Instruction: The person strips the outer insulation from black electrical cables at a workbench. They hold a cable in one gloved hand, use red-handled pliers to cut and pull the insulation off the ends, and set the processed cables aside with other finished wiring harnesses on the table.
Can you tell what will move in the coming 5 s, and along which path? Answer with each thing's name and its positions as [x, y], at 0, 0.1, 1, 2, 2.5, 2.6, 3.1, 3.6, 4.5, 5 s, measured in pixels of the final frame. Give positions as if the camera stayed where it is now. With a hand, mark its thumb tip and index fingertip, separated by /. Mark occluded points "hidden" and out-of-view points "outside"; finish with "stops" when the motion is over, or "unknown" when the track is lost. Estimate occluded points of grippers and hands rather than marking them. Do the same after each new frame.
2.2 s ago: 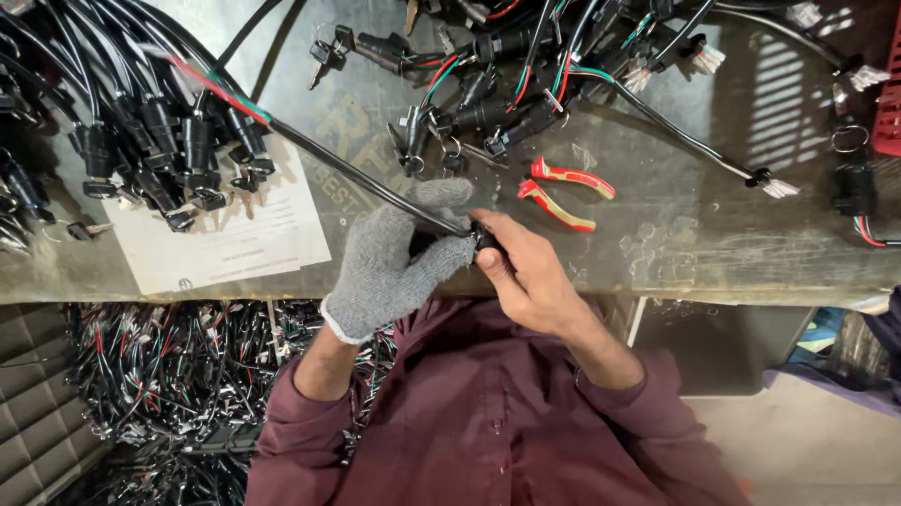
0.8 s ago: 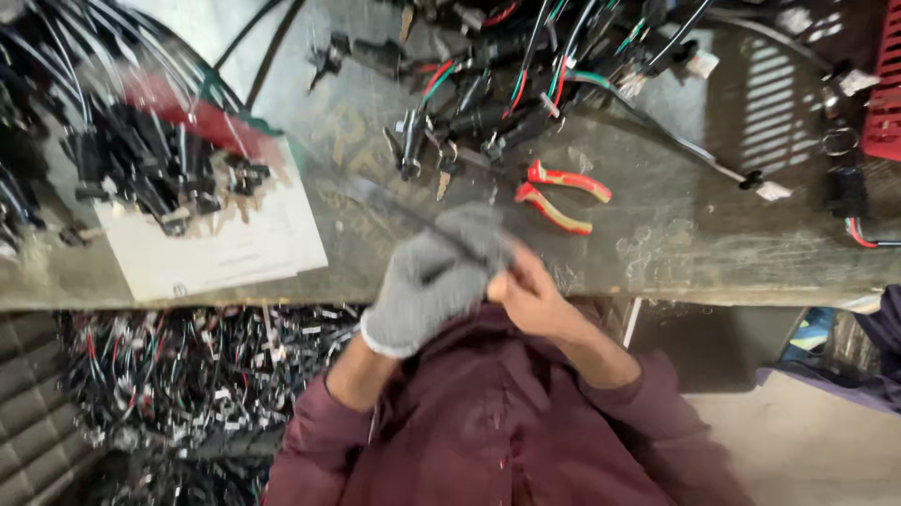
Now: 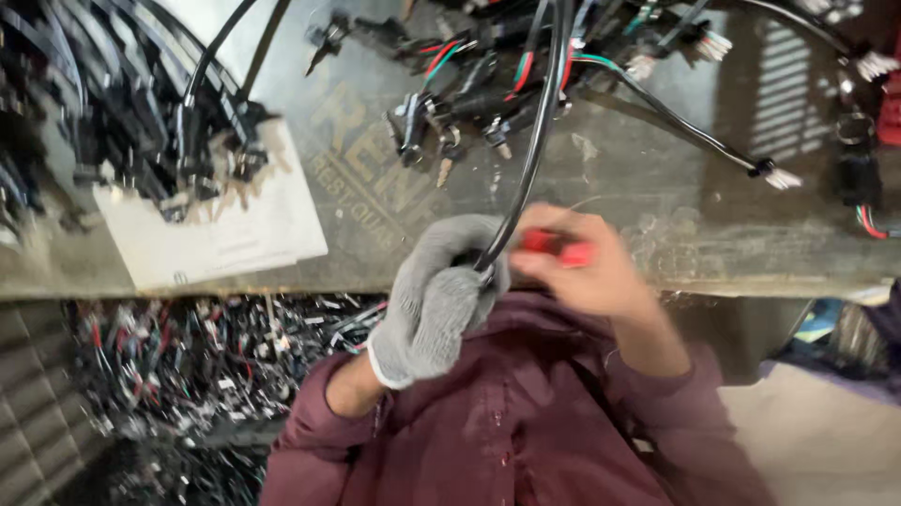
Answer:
red and yellow pliers: [552, 247] [528, 232] [531, 265] [505, 252] [546, 189] stops
black cable with ignition switch: [536, 148] [575, 145] [539, 147] [543, 146] hidden hidden hidden hidden hidden hidden
black cable with ignition switch: [655, 105] [655, 105] [655, 105] [655, 105] [618, 67] [613, 64] [613, 203] [587, 164] [626, 372] [452, 168]
left hand: [465, 278]/[479, 241] [465, 286]/[476, 249] [477, 282]/[457, 224] [471, 286]/[451, 215] [434, 200]/[387, 131] [490, 198]/[494, 130] [507, 180]/[480, 58] [464, 255]/[483, 224] [598, 402]/[594, 357] [474, 249]/[491, 234]
right hand: [534, 258]/[530, 236] [524, 246]/[519, 222] [517, 269]/[529, 243] [496, 261]/[504, 227] [617, 81]/[625, 69] [619, 88]/[621, 71] [638, 216]/[624, 225] [526, 216]/[503, 236] [812, 422]/[700, 450] [562, 185]/[554, 155]

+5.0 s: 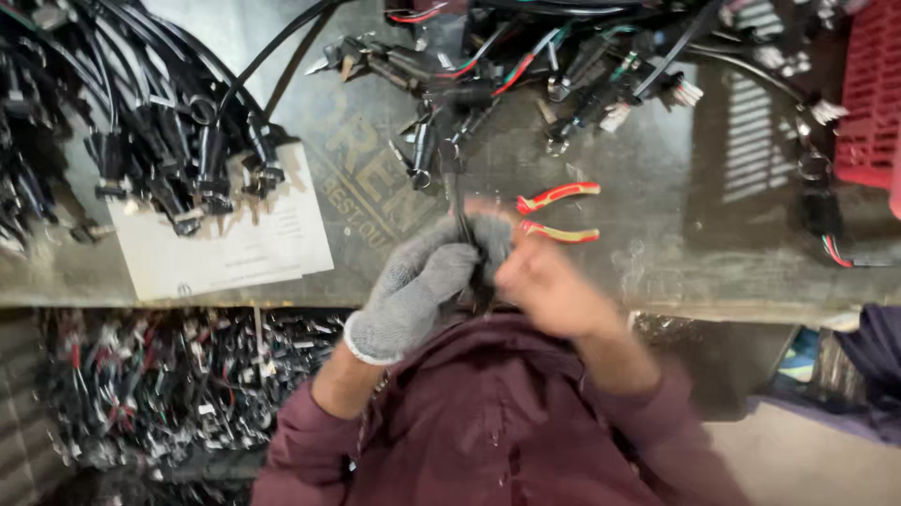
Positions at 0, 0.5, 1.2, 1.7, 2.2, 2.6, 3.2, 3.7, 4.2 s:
red and yellow pliers: [543, 215] [543, 215] [543, 215] [543, 215] [543, 215] [543, 215] [582, 243] [512, 260] [515, 269]
black cable with ignition switch: [456, 190] [365, 296] [354, 229] [403, 159] [407, 296] [409, 124] [570, 165] [569, 173] [548, 169]
left hand: [477, 264]/[492, 251] [488, 263]/[482, 240] [491, 277]/[465, 201] [500, 279]/[497, 242] [488, 339]/[500, 302] [482, 254]/[493, 215] [470, 291]/[479, 259] [473, 315]/[468, 231] [468, 301]/[449, 236]
right hand: [557, 210]/[550, 182] [517, 262]/[517, 220] [516, 272]/[512, 235] [509, 270]/[496, 263] [495, 327]/[464, 307] [502, 245]/[510, 211] [522, 247]/[526, 224] [483, 258]/[509, 243] [499, 276]/[515, 253]

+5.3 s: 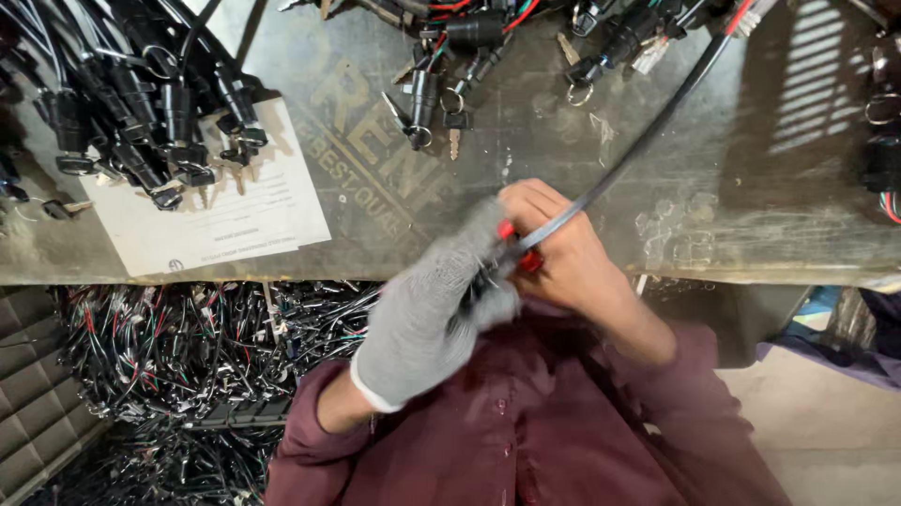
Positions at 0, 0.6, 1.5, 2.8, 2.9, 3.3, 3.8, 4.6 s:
red and yellow pliers: [518, 247] [567, 153] stops
black cable with ignition switch: hidden hidden [441, 260] [454, 153] [414, 149] [386, 268] [316, 254] [366, 133]
left hand: [492, 292]/[478, 210] [294, 145]/[208, 81] [435, 264]/[461, 243] [411, 219]/[464, 187] [453, 225]/[469, 182] [490, 247]/[482, 212] [497, 255]/[478, 235] [502, 273]/[504, 213]
right hand: [488, 245]/[509, 230] [526, 34]/outside [422, 328]/[429, 326] [551, 164]/[601, 79] [470, 222]/[459, 176] [498, 238]/[489, 178] [516, 245]/[502, 210] [502, 243]/[505, 239]

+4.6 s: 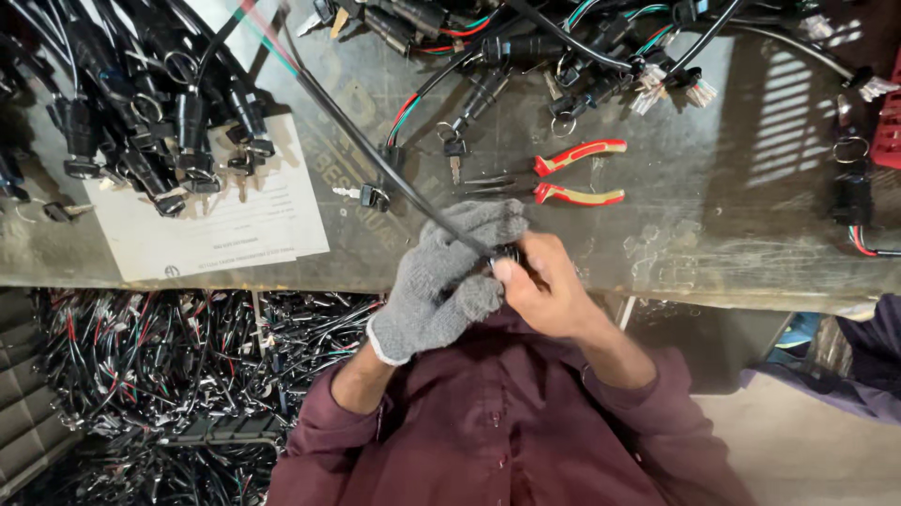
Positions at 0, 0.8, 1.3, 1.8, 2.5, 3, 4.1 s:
red and yellow pliers: [559, 177] [559, 177] [594, 202] [516, 247] [532, 273] [513, 262] [554, 195]
black cable with ignition switch: [369, 152] [409, 110] [534, 162] [590, 175] [569, 182] [571, 173] hidden
left hand: [496, 290]/[499, 233] [470, 236]/[480, 195] [472, 277]/[491, 250] [474, 316]/[465, 245] [475, 287]/[461, 235] [492, 300]/[469, 219] [391, 197]/[344, 125]
right hand: [495, 263]/[499, 258] [486, 261]/[502, 207] [531, 235]/[535, 209] [476, 240]/[525, 229] [511, 273]/[536, 253] [488, 263]/[514, 243] [499, 8]/outside

